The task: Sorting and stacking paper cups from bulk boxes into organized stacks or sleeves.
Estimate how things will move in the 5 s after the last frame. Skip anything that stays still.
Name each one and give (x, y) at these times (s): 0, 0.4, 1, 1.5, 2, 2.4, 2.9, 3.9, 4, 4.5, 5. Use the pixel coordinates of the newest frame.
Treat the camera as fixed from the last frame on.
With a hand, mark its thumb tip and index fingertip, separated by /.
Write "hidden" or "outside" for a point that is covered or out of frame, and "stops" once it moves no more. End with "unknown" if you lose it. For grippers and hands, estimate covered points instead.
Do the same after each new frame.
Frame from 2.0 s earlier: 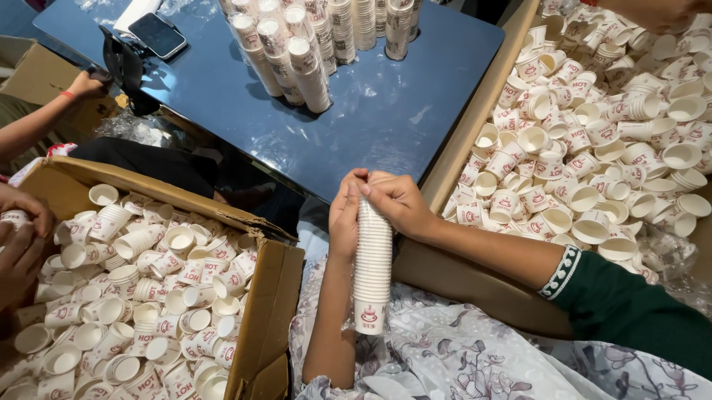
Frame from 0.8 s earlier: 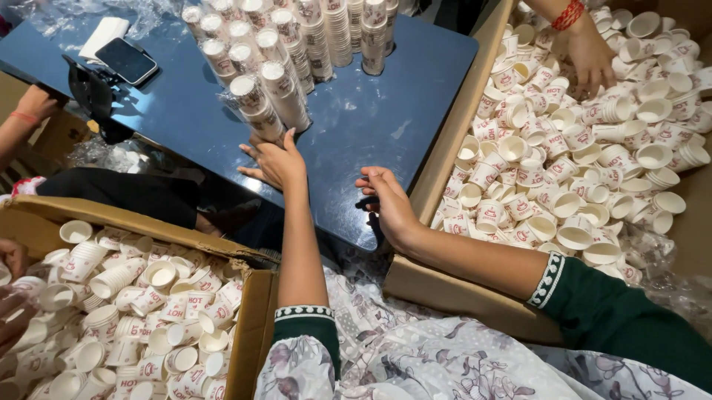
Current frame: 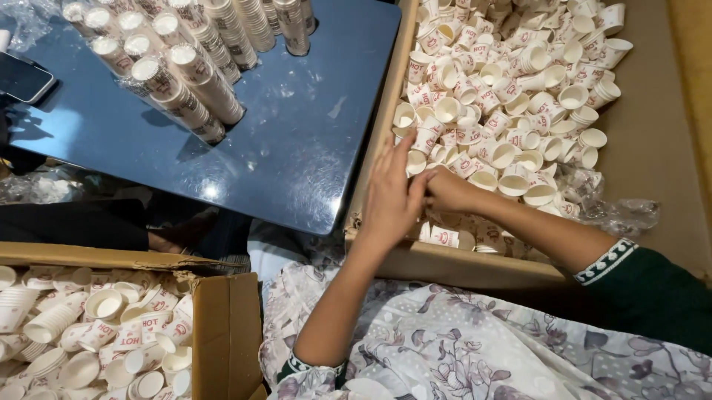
tall stack of paper cups: hidden (426, 168) (411, 164) (408, 161) (429, 159) (425, 162) (417, 165) (435, 178) (436, 179) (426, 176) (419, 169)
few nested paper cups: hidden hidden (437, 138) (445, 151) (432, 157) (428, 160) hidden hidden hidden hidden hidden
white printed paper cup: hidden hidden hidden hidden hidden hidden hidden hidden hidden (466, 126) (426, 157)
left hand: (422, 166)/(393, 126) (412, 164)/(401, 143) (404, 169)/(405, 165) (396, 166)/(406, 158) (409, 168)/(418, 160) (406, 167)/(427, 161) (406, 170)/(410, 169) (441, 188)/(430, 167) (443, 190)/(431, 172) (430, 188)/(419, 168) (424, 178)/(416, 160)
right hand: (421, 196)/(421, 187) (431, 155)/(429, 150) (433, 162)/(435, 136) (467, 145)/(429, 140) (452, 147)/(425, 126) (444, 145)/(415, 148) (431, 157)/(423, 149) (442, 143)/(422, 128) (455, 121)/(440, 111) (461, 148)/(455, 120) (442, 141)/(436, 140)

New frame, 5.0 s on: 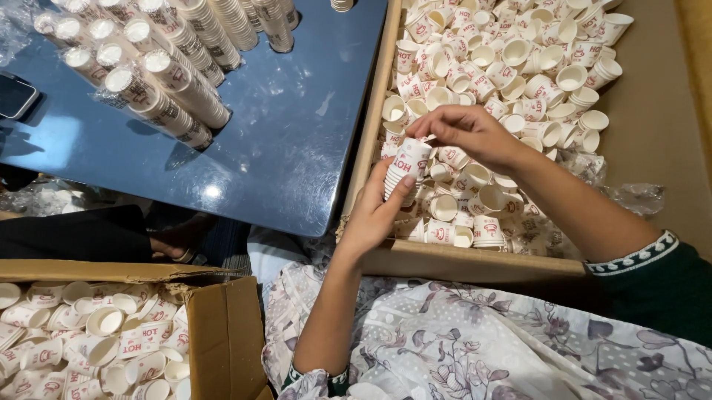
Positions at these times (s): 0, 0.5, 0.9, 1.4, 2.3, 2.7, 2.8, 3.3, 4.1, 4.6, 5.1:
tall stack of paper cups: (406, 169) (410, 179) (414, 183) (414, 181) (404, 177) (412, 180) (413, 179) (407, 172) (413, 181) (417, 172) (422, 179)
white printed paper cup: hidden (444, 135) (422, 171) hidden hidden hidden hidden hidden hidden hidden hidden
white printed paper cup: hidden hidden hidden (455, 123) (425, 123) (436, 145) (423, 161) hidden hidden hidden hidden
left hand: (410, 178)/(403, 158) (410, 182)/(408, 172) (415, 188)/(412, 172) (412, 187)/(406, 167) (406, 182)/(399, 154) (411, 187)/(406, 150) (411, 188)/(404, 154) (406, 182)/(395, 147) (411, 189)/(401, 157) (410, 187)/(404, 150) (415, 193)/(412, 153)
right hand: (428, 138)/(422, 136) (452, 148)/(460, 128) (434, 148)/(419, 152) (455, 146)/(474, 114) (453, 165)/(434, 124) (444, 166)/(429, 130) (434, 170)/(418, 136) (431, 157)/(419, 131) (429, 147)/(405, 142) (452, 128)/(447, 105) (440, 127)/(438, 113)

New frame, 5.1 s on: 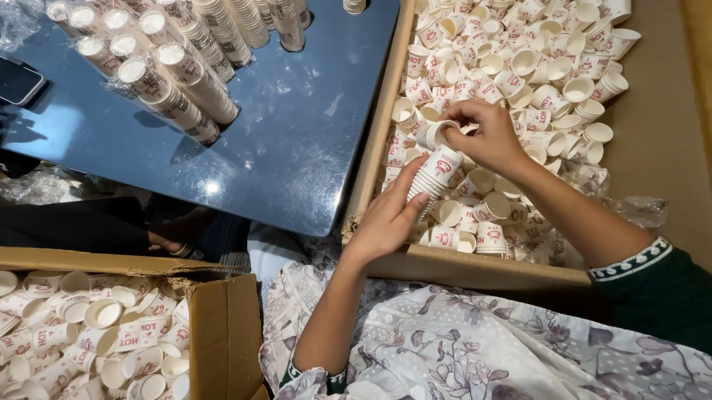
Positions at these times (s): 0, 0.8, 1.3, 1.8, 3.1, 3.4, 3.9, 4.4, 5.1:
tall stack of paper cups: (433, 180) (424, 166) (432, 167) (434, 170) (435, 163) (447, 172) (450, 168) (434, 155) (428, 154)
white printed paper cup: hidden hidden (476, 137) (454, 140) hidden hidden hidden hidden hidden
white printed paper cup: hidden hidden hidden hidden (503, 146) (488, 157) (471, 149) hidden hidden
white printed paper cup: hidden hidden hidden hidden (499, 112) (474, 113) (482, 89) (451, 128) hidden
left hand: (425, 194)/(423, 154) (418, 184)/(412, 137) (420, 185)/(420, 139) (425, 195)/(418, 142) (417, 202)/(425, 144) (418, 207)/(434, 150) (421, 209)/(435, 152) (419, 195)/(415, 137) (416, 188)/(404, 136)
right hand: (450, 129)/(449, 115) (474, 113)/(459, 87) (470, 152)/(478, 124) (458, 154)/(435, 120) (509, 86)/(484, 115) (485, 94)/(460, 104) (499, 84)/(482, 79) (457, 104)/(430, 124) (453, 129)/(445, 121)

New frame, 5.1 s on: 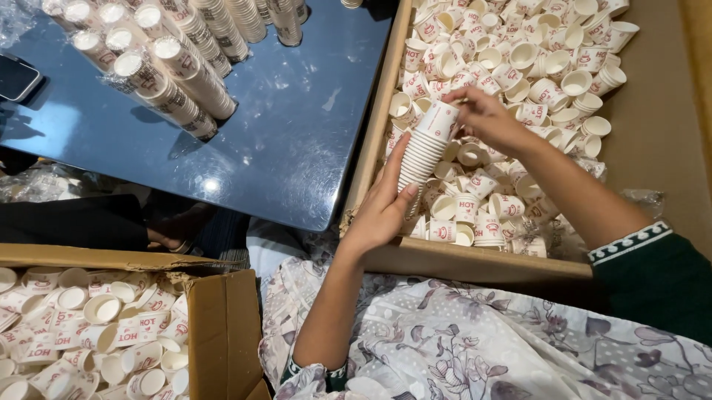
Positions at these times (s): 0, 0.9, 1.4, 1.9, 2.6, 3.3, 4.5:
tall stack of paper cups: (425, 150) (428, 148) (433, 153) (425, 149) (423, 132) (289, 126) (283, 143)
clear plastic sleeve: hidden hidden hidden hidden hidden (582, 208) (427, 115)
left hand: (413, 185)/(401, 133) (415, 187)/(405, 135) (416, 192)/(410, 142) (412, 188)/(400, 142) (412, 183)/(402, 140) (307, 165)/(275, 147) (405, 178)/(414, 166)
right hand: (451, 125)/(443, 118) (464, 150)/(461, 141) (467, 133)/(476, 129) (477, 105)/(474, 84) (524, 73)/(551, 19) (583, 180)/(569, 168) (472, 124)/(476, 111)

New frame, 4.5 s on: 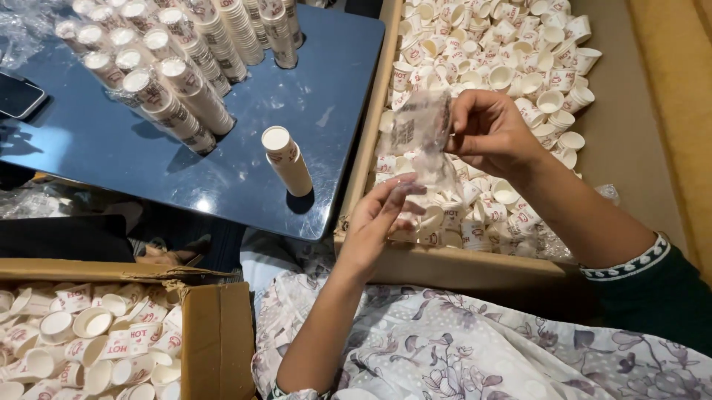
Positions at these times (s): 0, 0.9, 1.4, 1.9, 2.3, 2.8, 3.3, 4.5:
tall stack of paper cups: (287, 162) (287, 162) (287, 162) (289, 167) (257, 189) (339, 274) (368, 276) (400, 286)
clear plastic sleeve: (418, 136) (360, 186) (262, 164) (292, 157) (257, 189) (338, 274) (367, 274) (398, 284)
left hand: (399, 193)/(407, 182) (335, 187)/(334, 174) (263, 183)/(261, 174) (268, 184)/(271, 190) (290, 209)/(288, 216) (290, 214)/(275, 219) (287, 203)/(284, 200) (357, 252)/(377, 249)
right hand: (458, 142)/(461, 131) (365, 123)/(361, 134) (288, 113)/(289, 123) (303, 154)/(307, 159) (294, 167)/(300, 170) (299, 186)/(296, 192) (344, 204)/(339, 211) (400, 209)/(393, 207)

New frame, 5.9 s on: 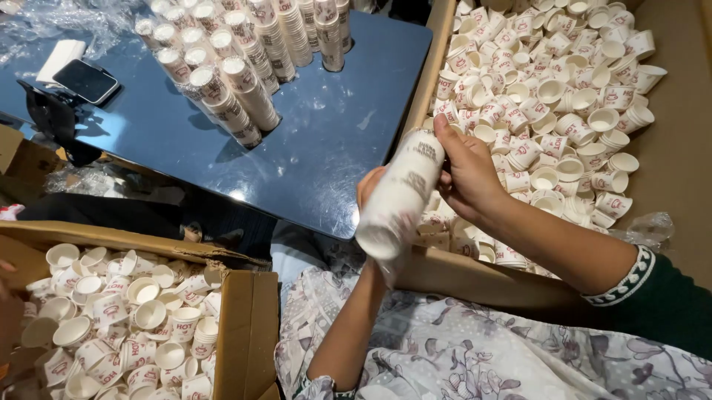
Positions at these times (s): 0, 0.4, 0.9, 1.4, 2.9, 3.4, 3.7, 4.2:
tall stack of paper cups: (402, 194) (343, 197) (262, 151) (252, 109) (252, 101) stops
clear plastic sleeve: (402, 194) (343, 197) (262, 151) (252, 109) (252, 101) stops
white printed paper cup: hidden hidden hidden hidden (450, 175) (446, 186) (450, 194) (448, 192)
left hand: (421, 201)/(393, 173) (389, 193)/(359, 160) (293, 160)/(261, 163) (285, 124)/(251, 131) (454, 192)/(435, 159) (432, 189)/(432, 172) (427, 191)/(435, 178) (428, 191)/(435, 179)
right hand: (437, 128)/(424, 158) (419, 145)/(402, 168) (476, 138)/(471, 135) (516, 141)/(512, 136) (450, 199)/(442, 147) (443, 174)/(426, 138) (440, 154)/(439, 114) (468, 189)/(469, 175)

